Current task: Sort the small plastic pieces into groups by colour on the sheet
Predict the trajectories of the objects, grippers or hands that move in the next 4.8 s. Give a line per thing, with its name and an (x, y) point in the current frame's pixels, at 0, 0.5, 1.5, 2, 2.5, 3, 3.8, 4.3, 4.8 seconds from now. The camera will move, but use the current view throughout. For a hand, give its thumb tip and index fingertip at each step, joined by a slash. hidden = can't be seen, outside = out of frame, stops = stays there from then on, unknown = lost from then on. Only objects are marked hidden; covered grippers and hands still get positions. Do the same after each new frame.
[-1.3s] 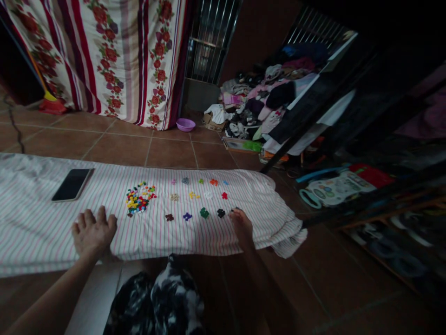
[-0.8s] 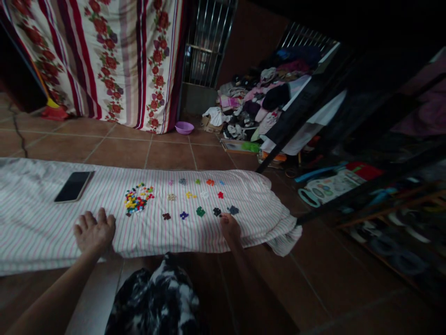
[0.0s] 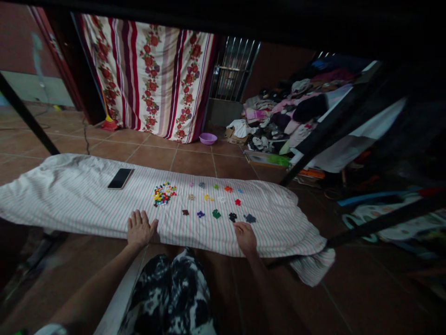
left hand: (154, 222)/(141, 213) (167, 206)/(154, 194) (177, 188)/(173, 181) (175, 196)/(176, 195) (161, 199)/(163, 193) (180, 192)/(181, 192) (168, 210)/(165, 197) (173, 200)/(169, 190) (171, 204)/(171, 194)
right hand: (237, 228)/(233, 227) (244, 221)/(241, 226) stops

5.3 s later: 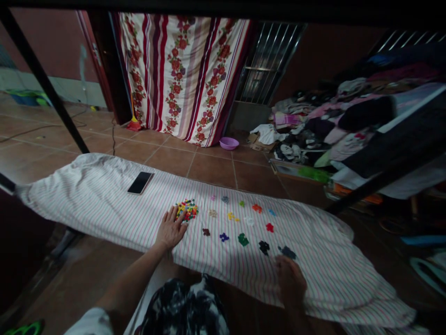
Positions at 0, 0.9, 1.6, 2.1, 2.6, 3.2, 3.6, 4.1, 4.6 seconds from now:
small black plastic piece: hidden (189, 201) (190, 199) (217, 225) (265, 253) (265, 253) hidden hidden hidden
left hand: (185, 224)/(185, 210) (179, 219)/(175, 209) (180, 218)/(175, 209) (179, 220)/(174, 209) (177, 227)/(175, 218) (179, 227)/(171, 215) (180, 227)/(173, 215) (178, 225)/(169, 213) (172, 219)/(167, 213)
right hand: (282, 258)/(277, 258) (191, 202)/(190, 202) (191, 201)/(190, 200) (217, 227)/(218, 225) (267, 253)/(266, 253) (271, 257)/(266, 251) (272, 258)/(266, 252) (272, 257)/(270, 255) unknown

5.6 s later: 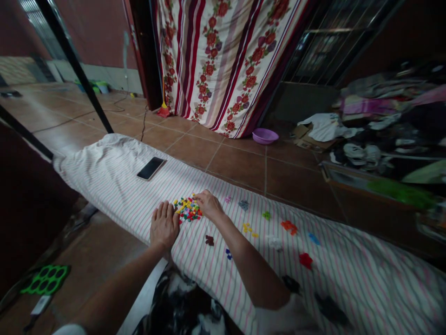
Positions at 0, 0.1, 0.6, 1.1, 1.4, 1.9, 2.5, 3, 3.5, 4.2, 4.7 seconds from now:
small dark plastic piece: hidden hidden hidden (191, 196) (198, 196) (228, 207) (255, 219) (262, 230) (220, 240) hidden hidden
right hand: (198, 200)/(193, 199) (197, 199)/(192, 199) (193, 197)/(190, 199) (194, 198)/(190, 198) (202, 198)/(198, 197) (231, 210)/(228, 210) (258, 224)/(254, 220) (264, 234)/(262, 232) (224, 242)/(219, 242) (217, 239)/(211, 237) (217, 231)/(211, 228)

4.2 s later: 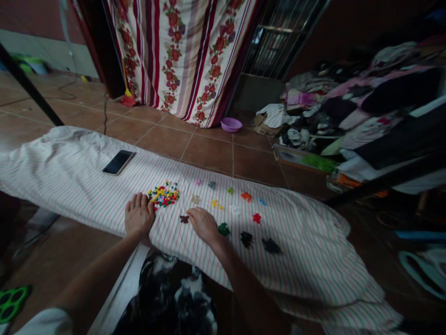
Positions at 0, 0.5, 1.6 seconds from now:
right hand: (191, 216)/(186, 216) (190, 209)/(185, 208) (163, 194)/(160, 194)

